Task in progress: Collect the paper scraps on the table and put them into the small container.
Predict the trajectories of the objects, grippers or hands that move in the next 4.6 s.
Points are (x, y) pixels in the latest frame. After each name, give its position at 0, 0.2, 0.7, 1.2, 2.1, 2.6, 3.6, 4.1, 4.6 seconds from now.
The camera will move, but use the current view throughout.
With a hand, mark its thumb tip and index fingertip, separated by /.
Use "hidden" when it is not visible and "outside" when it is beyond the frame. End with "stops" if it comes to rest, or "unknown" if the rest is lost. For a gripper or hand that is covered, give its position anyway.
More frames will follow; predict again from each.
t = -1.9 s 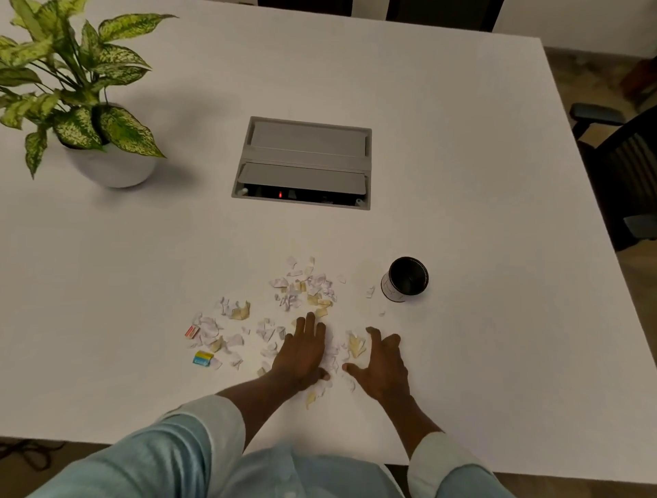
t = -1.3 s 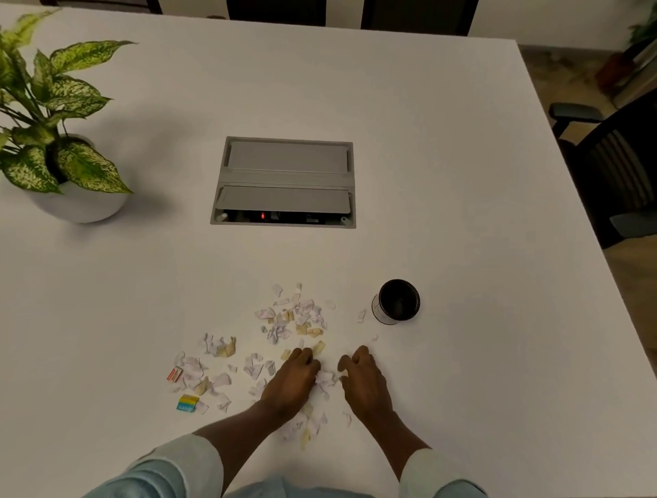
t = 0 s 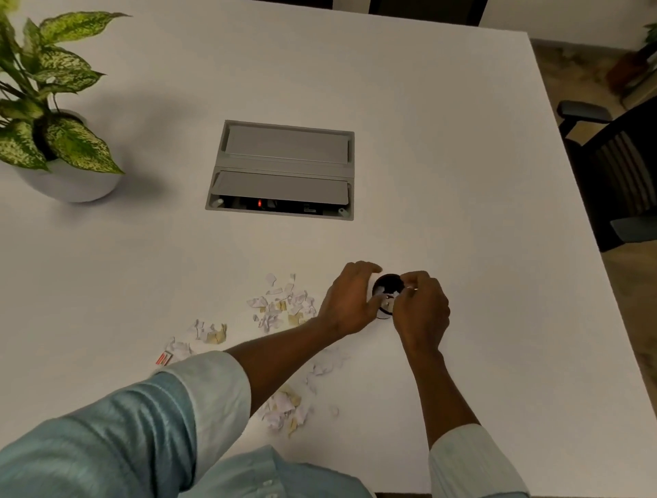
bunch of small torn paper scraps: (284, 306) (284, 306) (284, 306) (287, 316) (394, 291) (388, 294) stops
left hand: (381, 294)/(378, 271) (329, 302)/(324, 290) (284, 337)/(273, 290) (274, 331)/(282, 326) (382, 298)/(380, 288) (386, 308)/(379, 265) (317, 341)/(315, 294) (292, 344)/(310, 326) (301, 337)/(313, 338)
right hand: (412, 293)/(406, 281) (362, 299)/(359, 290) (309, 336)/(311, 286) (310, 325)/(298, 314) (403, 293)/(405, 282) (408, 292)/(402, 280) (348, 345)/(350, 309) (364, 383)/(360, 350) (363, 347)/(355, 344)

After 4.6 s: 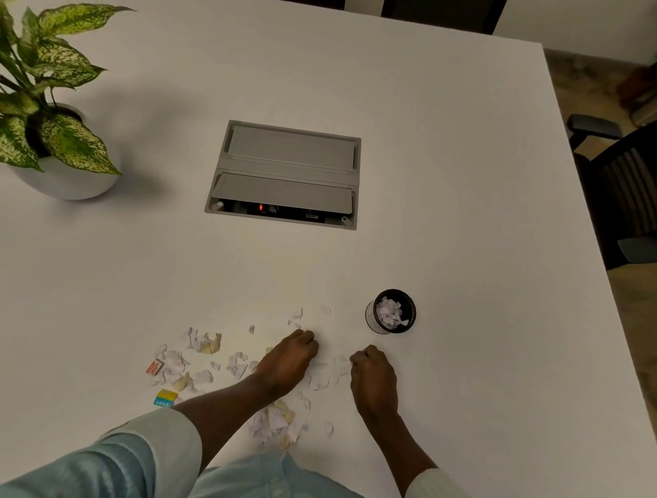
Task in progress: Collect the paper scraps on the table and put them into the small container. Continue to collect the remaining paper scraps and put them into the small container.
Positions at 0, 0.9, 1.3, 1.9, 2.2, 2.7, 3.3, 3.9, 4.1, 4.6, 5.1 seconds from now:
bunch of white and tan paper scraps: (274, 423) (274, 423) (274, 423) (274, 423) (274, 423) (274, 423) (274, 423) (274, 423) (280, 422) (277, 412) (310, 384)
left hand: (297, 351)/(310, 352) (351, 309)/(347, 294) (293, 357)/(290, 305) (275, 355)/(290, 339) (270, 357)/(287, 351) (366, 309)/(375, 310) (356, 311)/(358, 302) (261, 463)/(237, 372) (272, 460)/(261, 383) (257, 426)/(260, 416) (279, 391)/(282, 389)
right hand: (360, 364)/(353, 360) (375, 326)/(379, 321) (308, 389)/(338, 352) (300, 391)/(300, 379) (325, 378)/(321, 380) (401, 322)/(404, 318) (387, 331)/(389, 325) (307, 451)/(344, 379) (297, 457)/(322, 376) (279, 424)/(282, 399) (330, 392)/(326, 384)

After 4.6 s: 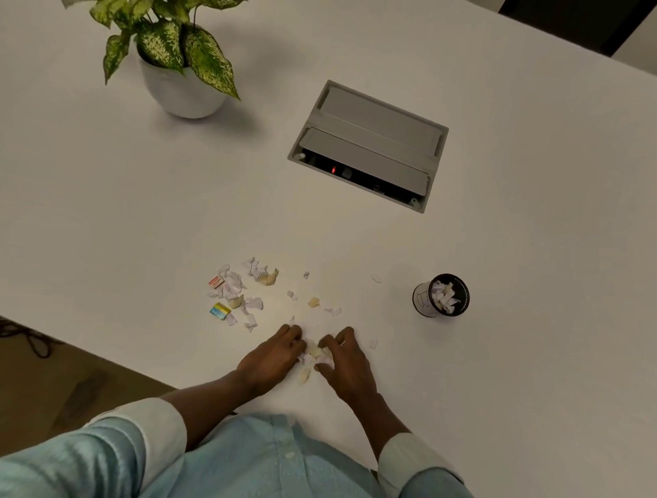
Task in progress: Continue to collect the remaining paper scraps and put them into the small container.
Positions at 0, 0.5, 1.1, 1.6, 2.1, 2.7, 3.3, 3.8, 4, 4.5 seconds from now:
bunch of white and tan paper scraps: (312, 354) (352, 338) (456, 298) (452, 296) (447, 294) (447, 294) (447, 294) (447, 294) (447, 294) hidden
left hand: (296, 359)/(300, 351) (328, 332)/(331, 331) (448, 295)/(445, 291) (438, 300)/(453, 283) (349, 328)/(331, 285) (320, 378)/(312, 323) (307, 360)/(312, 349) (344, 306)/(344, 310) (396, 288)/(392, 291) (462, 287)/(468, 264)
right hand: (316, 363)/(322, 343) (371, 349)/(369, 341) (459, 303)/(467, 301) (467, 301)/(473, 282) (383, 334)/(399, 321) (333, 357)/(353, 319) (331, 317)/(330, 311) (384, 335)/(381, 330) (426, 319)/(428, 314) (475, 304)/(474, 299)

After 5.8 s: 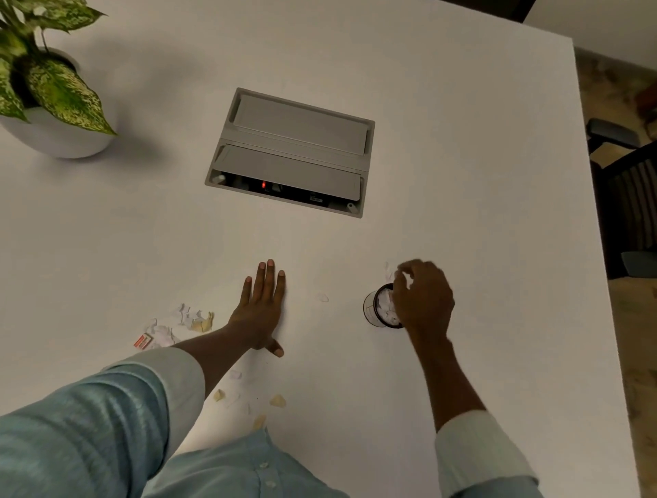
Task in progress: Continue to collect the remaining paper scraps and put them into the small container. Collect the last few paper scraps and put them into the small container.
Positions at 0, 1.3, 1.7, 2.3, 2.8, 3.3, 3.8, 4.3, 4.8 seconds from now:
left hand: (287, 356)/(275, 272) (287, 355)/(275, 266) (287, 356)/(275, 266) (288, 351)/(276, 266) (288, 354)/(275, 266) (287, 353)/(275, 267) (271, 352)/(269, 316) (225, 433)/(226, 371) (227, 407)/(241, 382)
right hand: (403, 274)/(402, 272) (403, 289)/(390, 278) (381, 301)/(370, 289) (329, 311)/(321, 301) (363, 304)/(357, 295) (387, 319)/(383, 302) (386, 324)/(378, 308) (254, 446)/(286, 387) (249, 422)/(256, 389)

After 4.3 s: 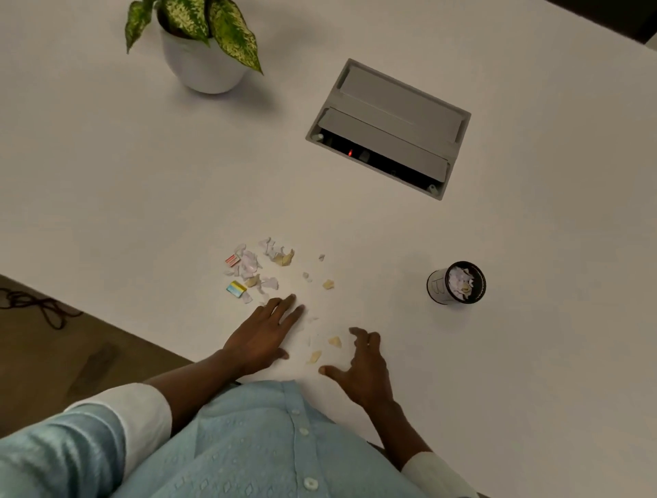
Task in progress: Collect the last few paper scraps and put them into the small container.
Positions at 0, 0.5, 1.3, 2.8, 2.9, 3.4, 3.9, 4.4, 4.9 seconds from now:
left hand: (288, 355)/(299, 302) (293, 334)/(308, 316) (318, 306)/(327, 306) (295, 284)/(297, 264) (300, 285)/(300, 263) (304, 274)/(305, 277) (301, 302)/(299, 301) (301, 331)/(300, 330) (296, 348)/(304, 349)
right hand: (318, 368)/(349, 330) (311, 350)/(321, 325) (393, 307)/(399, 303) (332, 291)/(332, 274) (328, 289)/(326, 272) (337, 281)/(331, 279) (329, 259)/(323, 254) (340, 288)/(340, 288) (369, 332)/(369, 332)

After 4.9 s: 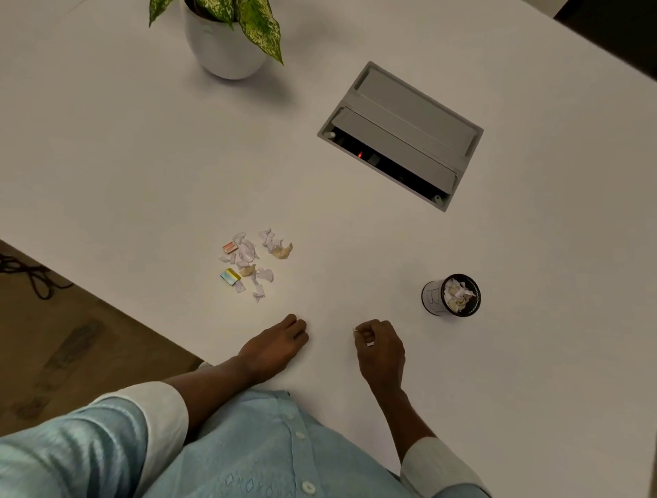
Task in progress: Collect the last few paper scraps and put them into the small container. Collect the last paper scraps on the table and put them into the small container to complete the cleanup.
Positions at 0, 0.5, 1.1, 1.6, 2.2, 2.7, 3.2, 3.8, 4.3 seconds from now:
bunch of crumpled paper scraps: (256, 260) (256, 260) (256, 260) (256, 260) (256, 260) (256, 260) (256, 260) (263, 260) (309, 271)
blue and yellow wrapper scrap: (230, 276) (230, 276) (230, 276) (230, 276) (230, 276) (230, 276) hidden hidden (291, 272)
left hand: (283, 342)/(291, 344) (317, 336)/(324, 334) (452, 283)/(460, 285) (412, 293)/(417, 281) (324, 346)/(321, 299) (278, 326)/(273, 300) (257, 302)/(225, 262) (248, 280)/(249, 275) (293, 272)/(292, 266)
right hand: (358, 334)/(358, 334) (383, 333)/(386, 333) (477, 303)/(477, 300) (452, 308)/(464, 290) (447, 302)/(452, 290) (340, 301)/(340, 285) (283, 280)/(281, 240) (276, 262)/(266, 249) (320, 272)/(317, 270)

